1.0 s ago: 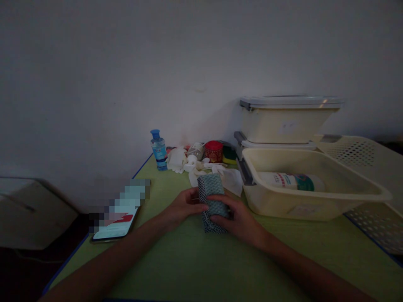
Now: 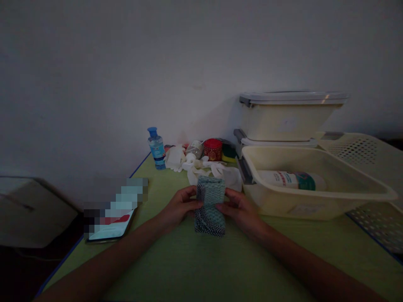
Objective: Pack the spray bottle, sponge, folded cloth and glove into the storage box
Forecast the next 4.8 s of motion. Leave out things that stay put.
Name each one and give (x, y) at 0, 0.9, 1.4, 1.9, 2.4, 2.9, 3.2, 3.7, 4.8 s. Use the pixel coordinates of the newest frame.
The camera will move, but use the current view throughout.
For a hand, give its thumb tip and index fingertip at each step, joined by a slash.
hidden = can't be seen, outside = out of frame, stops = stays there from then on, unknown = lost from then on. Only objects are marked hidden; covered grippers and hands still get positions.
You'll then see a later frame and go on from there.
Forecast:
folded green patterned cloth: (210, 206) (207, 214) (209, 213) (212, 204) (212, 203) (213, 202) (214, 203) (216, 221) (215, 214)
left hand: (206, 204)/(206, 194) (202, 204)/(205, 212) (201, 202)/(211, 203) (209, 203)/(204, 192) (208, 201)/(202, 187) (206, 209)/(204, 189) (207, 216)/(205, 187) (208, 228)/(209, 191) (205, 214)/(207, 187)
right hand: (214, 206)/(209, 194) (218, 204)/(214, 200) (209, 222)/(209, 201) (212, 211)/(216, 195) (212, 220)/(215, 194) (212, 215)/(218, 195) (212, 217)/(215, 196) (213, 206)/(219, 212) (215, 200)/(216, 207)

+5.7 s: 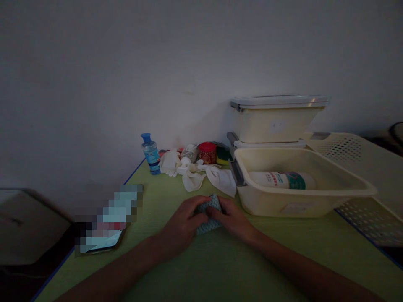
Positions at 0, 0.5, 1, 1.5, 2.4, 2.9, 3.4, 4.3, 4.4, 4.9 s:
folded green patterned cloth: (208, 215) (207, 214) (209, 214) (206, 213) (197, 202) (192, 198) (250, 161) (303, 205) (304, 208) (302, 212)
left hand: (197, 217)/(208, 220) (208, 232)/(205, 224) (209, 230)/(206, 223) (204, 226)/(203, 221) (198, 211)/(192, 211) (196, 204)/(187, 206) (257, 172)/(242, 166) (301, 209)/(294, 205) (301, 208)/(295, 206) (295, 210)/(288, 211)
right hand: (205, 208)/(208, 211) (203, 208)/(206, 211) (204, 208)/(204, 209) (205, 209)/(206, 213) (336, 189)/(326, 189) (321, 199)/(332, 200) (334, 211)/(337, 211) (337, 211)/(337, 211) (340, 211)/(339, 210) (340, 211)/(342, 209)

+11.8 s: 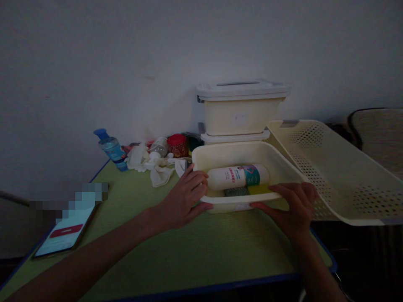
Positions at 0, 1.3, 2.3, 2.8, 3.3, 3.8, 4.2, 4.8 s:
open cream storage box: (246, 178) (233, 184) stops
translucent latex glove: (161, 174) (158, 168) (153, 176) (154, 183) (151, 175) (157, 168) (150, 182) (134, 185)
left hand: (214, 206)/(206, 199) (166, 185)/(170, 174) (136, 173)/(139, 158) (130, 166)/(134, 159) (118, 165)/(118, 160) (130, 165)/(134, 162) (141, 174)/(142, 160) (107, 145)/(107, 139)
right hand: (252, 197)/(269, 190) (168, 198)/(173, 186) (168, 193)/(167, 170) (155, 199)/(152, 198) (167, 187)/(167, 183) (162, 200)/(164, 178) (134, 207)/(151, 176) (139, 136)/(143, 147)

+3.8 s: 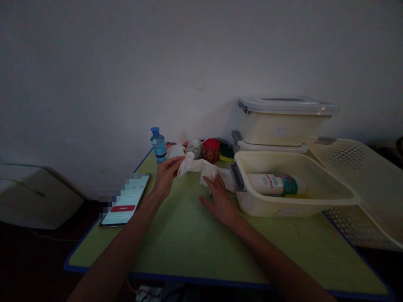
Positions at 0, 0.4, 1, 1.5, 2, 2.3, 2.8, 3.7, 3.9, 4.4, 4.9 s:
translucent latex glove: (198, 167) (200, 178) (202, 178) (211, 151) (197, 159) (195, 152) (205, 176) (199, 183) (196, 177) (193, 163) (198, 128)
left hand: (183, 161)/(183, 158) (199, 169)/(197, 157) (197, 141)/(197, 136) (188, 108)/(193, 99) (170, 93)/(174, 82) (175, 108)/(170, 103) (211, 124)/(210, 122) (204, 131)/(195, 133) (194, 131)/(187, 130) (173, 96)/(163, 99) (176, 102)/(174, 100)
right hand: (202, 197)/(203, 177) (189, 197)/(199, 173) (215, 137)/(215, 146) (223, 117)/(237, 113) (225, 94)/(239, 88) (221, 105)/(232, 97) (208, 104)/(210, 98) (210, 141)/(214, 122) (217, 144)/(223, 131) (223, 108)/(245, 99) (222, 106)/(238, 96)

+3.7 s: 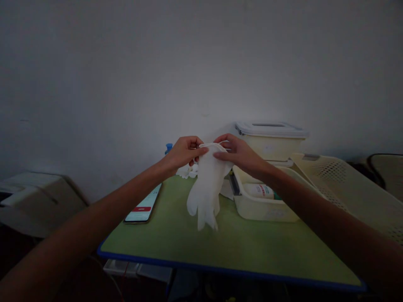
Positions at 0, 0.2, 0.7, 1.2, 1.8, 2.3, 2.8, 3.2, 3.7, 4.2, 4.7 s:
translucent latex glove: (207, 183) (205, 179) (204, 169) (207, 147) (202, 215) (201, 219) (199, 221) (201, 214) stops
white fabric glove: (227, 190) (227, 190) (227, 190) (227, 190) (227, 190) (227, 190) (227, 190) (227, 190) (225, 172) (233, 165) (216, 168)
left hand: (211, 150)/(205, 151) (204, 150)/(200, 149) (195, 131)/(189, 133) (195, 133)/(194, 132) (186, 238)/(193, 243) (187, 223)/(195, 224) (210, 199)/(208, 191) (214, 185)/(214, 179) (225, 184)/(229, 186) (224, 160)/(224, 161) (199, 162)/(199, 162)
right hand: (215, 156)/(217, 145) (219, 158)/(222, 150) (222, 138)/(234, 134) (222, 136)/(231, 131) (222, 245)/(214, 245) (220, 237)/(214, 241) (200, 233)/(201, 233) (200, 233)/(200, 234) (200, 232)/(200, 232) (200, 232)/(200, 232) (210, 204)/(209, 206)

